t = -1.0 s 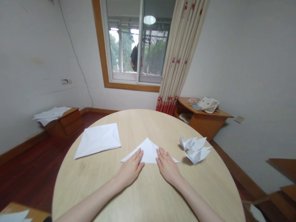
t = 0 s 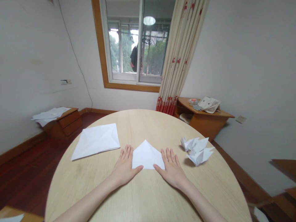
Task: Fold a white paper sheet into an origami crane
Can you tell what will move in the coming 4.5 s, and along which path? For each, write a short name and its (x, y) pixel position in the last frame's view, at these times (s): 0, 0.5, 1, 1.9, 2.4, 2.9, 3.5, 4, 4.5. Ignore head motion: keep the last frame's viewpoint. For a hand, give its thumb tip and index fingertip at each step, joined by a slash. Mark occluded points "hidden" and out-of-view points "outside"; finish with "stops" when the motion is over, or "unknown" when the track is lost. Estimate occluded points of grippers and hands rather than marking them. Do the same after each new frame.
white origami paper sheet: (148, 157) (147, 156) (146, 152) (146, 155) (144, 172) (144, 172) (145, 174) (146, 171) (145, 171)
left hand: (142, 165)/(134, 148) (139, 164)/(135, 149) (138, 160)/(135, 146) (130, 149)/(133, 162) (136, 159)/(136, 162) (147, 180)/(140, 164) (146, 184)/(141, 163) (139, 171)/(140, 157) (134, 164)/(137, 159)
right hand: (154, 164)/(162, 150) (155, 164)/(160, 151) (157, 159)/(158, 148) (164, 156)/(158, 161) (154, 165)/(150, 160) (153, 172)/(146, 161) (154, 179)/(146, 165) (150, 181)/(147, 166) (151, 183)/(146, 165)

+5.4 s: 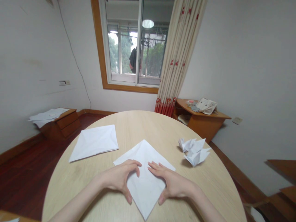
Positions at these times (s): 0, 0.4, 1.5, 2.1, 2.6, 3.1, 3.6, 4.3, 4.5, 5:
white origami paper sheet: (145, 173) (145, 172) (146, 162) (146, 160) (143, 160) (144, 161) (144, 161) (145, 160) stops
left hand: (134, 207)/(139, 179) (135, 200)/(137, 182) (134, 158)/(131, 163) (136, 162)/(135, 146) (138, 159)/(139, 149) (141, 165)/(142, 157) (141, 166)/(143, 159) (141, 169)/(143, 158) (136, 167)/(137, 156) (128, 165)/(124, 158)
right hand: (156, 208)/(147, 167) (156, 202)/(148, 169) (157, 165)/(163, 176) (157, 160)/(155, 159) (153, 166)/(147, 157) (151, 169)/(144, 160) (148, 170)/(144, 159) (151, 168)/(145, 159) (154, 167)/(147, 158) (155, 166)/(149, 158)

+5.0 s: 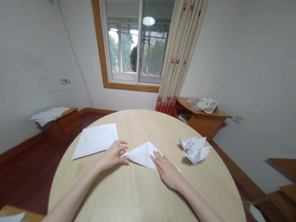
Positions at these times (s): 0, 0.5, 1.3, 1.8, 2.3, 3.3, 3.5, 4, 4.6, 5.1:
white origami paper sheet: (147, 156) (146, 156) (148, 156) (148, 156) (147, 156) (146, 156) (147, 156) (148, 156) (147, 158) (147, 165)
left hand: (130, 162)/(125, 156) (128, 162)/(124, 157) (142, 166)/(146, 157) (145, 171)/(146, 158) (132, 157)/(131, 154) (130, 158)/(129, 150) (139, 163)/(143, 153) (145, 171)/(145, 157) (142, 165)/(143, 156) (139, 163)/(139, 153)

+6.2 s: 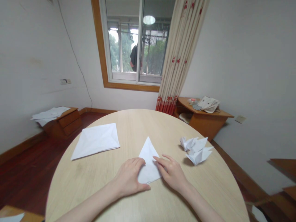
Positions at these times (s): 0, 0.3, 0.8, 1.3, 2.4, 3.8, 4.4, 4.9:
white origami paper sheet: (149, 163) (151, 165) (152, 165) (147, 169) (147, 158) (148, 156) (147, 156) (146, 156)
left hand: (148, 188)/(146, 166) (147, 182)/(145, 173) (143, 168)/(145, 166) (139, 161)/(141, 150) (146, 185)/(144, 167) (139, 168)/(139, 173) stops
right hand: (159, 163)/(151, 158) (160, 162)/(152, 157) (175, 153)/(171, 142) (155, 168)/(149, 157) (155, 188)/(149, 164) (163, 171)/(158, 169) (160, 158)/(159, 149) (154, 161)/(164, 143)

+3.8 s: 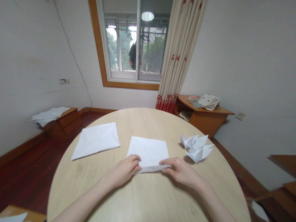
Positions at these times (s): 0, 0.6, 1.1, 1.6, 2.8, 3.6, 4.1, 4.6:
white origami paper sheet: (148, 155) (147, 155) (146, 155) (145, 155) (141, 159) stops
left hand: (139, 166)/(139, 171) (140, 166)/(140, 171) (141, 167)/(140, 169) (139, 168)/(140, 168) (147, 182)/(148, 166) (146, 181)/(148, 166) (144, 173)/(148, 165) (142, 172)/(148, 165)
right hand: (163, 169)/(159, 167) (160, 156)/(159, 148) (154, 159)/(164, 142) (153, 162)/(160, 145) (152, 159)/(155, 142) (154, 160)/(156, 156) (155, 161)/(157, 165) (156, 167)/(157, 172)

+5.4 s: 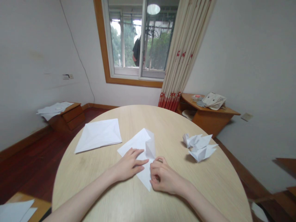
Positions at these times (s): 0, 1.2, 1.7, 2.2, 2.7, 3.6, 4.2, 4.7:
white origami paper sheet: (141, 154) (141, 152) (142, 151) (144, 150) (146, 150) (148, 154) (149, 157) (149, 157)
left hand: (143, 168)/(149, 161) (144, 169)/(146, 162) (143, 170)/(147, 163) (146, 195)/(151, 163) (142, 167)/(146, 156) (142, 157)/(139, 143) (140, 155)/(144, 152) (142, 167)/(147, 151)
right hand: (154, 180)/(158, 184) (153, 165)/(154, 169) (157, 157)/(150, 152) (161, 154)/(161, 158) (161, 155)/(161, 160) (150, 167)/(151, 170) (150, 169)/(151, 169) (150, 170)/(153, 171)

